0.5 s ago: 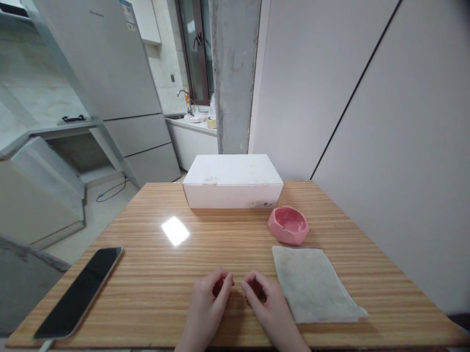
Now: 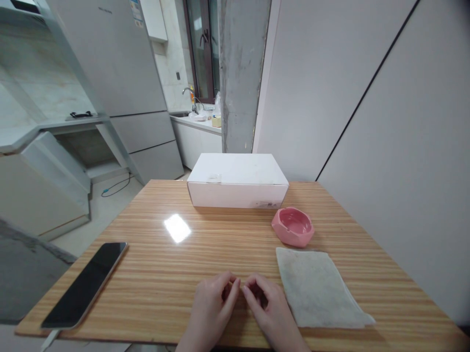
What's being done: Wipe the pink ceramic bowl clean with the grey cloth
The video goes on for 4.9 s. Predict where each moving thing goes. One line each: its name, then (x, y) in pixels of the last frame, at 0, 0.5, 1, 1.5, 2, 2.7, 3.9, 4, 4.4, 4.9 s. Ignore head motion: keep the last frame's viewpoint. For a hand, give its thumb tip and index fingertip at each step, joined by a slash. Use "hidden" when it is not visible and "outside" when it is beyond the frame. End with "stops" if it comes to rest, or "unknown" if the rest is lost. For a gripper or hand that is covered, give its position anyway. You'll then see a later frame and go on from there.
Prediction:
pink ceramic bowl: (292, 227) (292, 227) (292, 227) (292, 227) (292, 227) (292, 227) (292, 227) (292, 227) (299, 225) (230, 223)
left hand: (237, 281)/(237, 298) (237, 283)/(238, 296) (237, 283)/(237, 296) (237, 283)/(238, 296) (237, 283)/(238, 296) (238, 283)/(238, 296) (244, 269)/(243, 275) (264, 261)/(261, 247) (317, 249)/(292, 203) (239, 231)/(223, 203)
right hand: (242, 286)/(243, 299) (242, 285)/(242, 298) (243, 286)/(243, 299) (242, 286)/(242, 297) (242, 285)/(243, 298) (243, 286)/(242, 299) (241, 298)/(251, 317) (240, 301)/(254, 320) stops

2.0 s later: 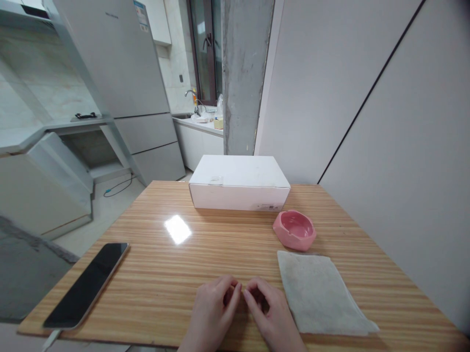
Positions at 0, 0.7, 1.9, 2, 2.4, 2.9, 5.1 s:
pink ceramic bowl: (295, 230) (295, 230) (295, 230) (295, 230) (300, 228) (231, 225) (167, 221)
grey cloth: (319, 293) (319, 293) (319, 293) (319, 293) (319, 293) (319, 293) (153, 280)
left hand: (238, 286)/(238, 299) (238, 286)/(239, 299) (245, 271)/(244, 278) (265, 264)/(263, 250) (319, 252)/(294, 205) (240, 233)/(225, 205) (135, 262)/(130, 254)
right hand: (243, 289)/(243, 301) (244, 289)/(243, 302) (241, 302)/(252, 321) (241, 304)/(255, 325) (245, 304)/(257, 325) (242, 304)/(253, 326) (266, 307)/(269, 328)

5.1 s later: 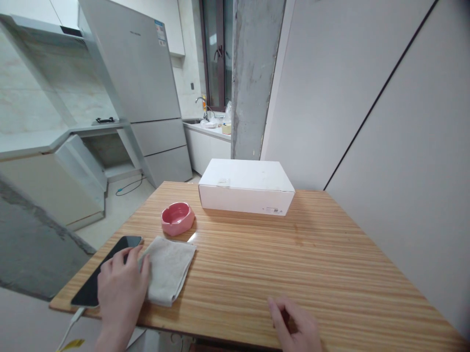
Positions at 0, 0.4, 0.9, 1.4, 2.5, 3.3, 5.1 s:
left hand: (150, 253)/(145, 247) (254, 277)/(260, 286) (255, 283)/(259, 294) stops
right hand: (268, 302)/(271, 323) (252, 281)/(251, 293) (254, 284)/(253, 296) (254, 284)/(251, 297) (254, 284)/(250, 296) (254, 284)/(252, 296) (258, 284)/(260, 304)

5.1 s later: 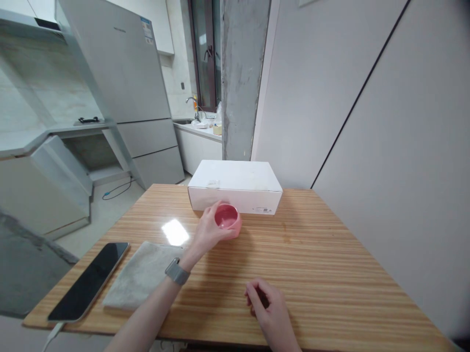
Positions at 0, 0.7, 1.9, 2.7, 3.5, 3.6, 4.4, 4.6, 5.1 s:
pink ceramic bowl: hidden (235, 226) (235, 226) (237, 224) (241, 237) (241, 239) (234, 237) (234, 233) (236, 230)
grey cloth: (144, 277) (144, 277) (252, 283) (273, 213) hidden hidden (244, 226) (244, 222) (247, 225)
right hand: (247, 284)/(248, 303) (246, 283)/(248, 302) (263, 264)/(251, 273) (273, 210)/(274, 206) unknown

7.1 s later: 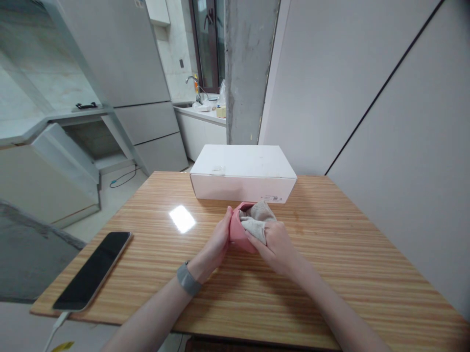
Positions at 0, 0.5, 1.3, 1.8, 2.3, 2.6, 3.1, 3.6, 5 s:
pink ceramic bowl: (245, 227) (242, 217) (237, 215) (237, 215) (237, 216) (235, 217) (235, 218) (232, 219) hidden
grey cloth: (258, 221) (257, 217) (250, 214) (250, 213) (249, 216) (248, 216) (247, 217) (245, 220) (253, 214)
left hand: (233, 206)/(248, 211) (242, 211)/(247, 204) (237, 205)/(244, 196) unknown
right hand: (246, 231)/(237, 229) (243, 229)/(241, 233) (239, 233)/(239, 234) (237, 229)/(235, 228) (238, 233)/(236, 232) (237, 233)/(233, 231) (236, 235)/(230, 229) (235, 238)/(233, 237) (241, 224)/(235, 221)

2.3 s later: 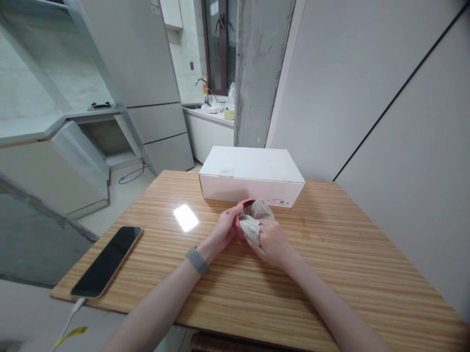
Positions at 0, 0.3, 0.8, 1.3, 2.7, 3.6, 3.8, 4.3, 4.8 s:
right hand: (244, 235)/(242, 234) (244, 235)/(239, 232) (242, 237)/(236, 230) (241, 240)/(239, 238) (248, 227)/(241, 223) (249, 226)/(244, 227) (246, 231)/(245, 238) (247, 236)/(245, 239) (244, 240)/(238, 238)

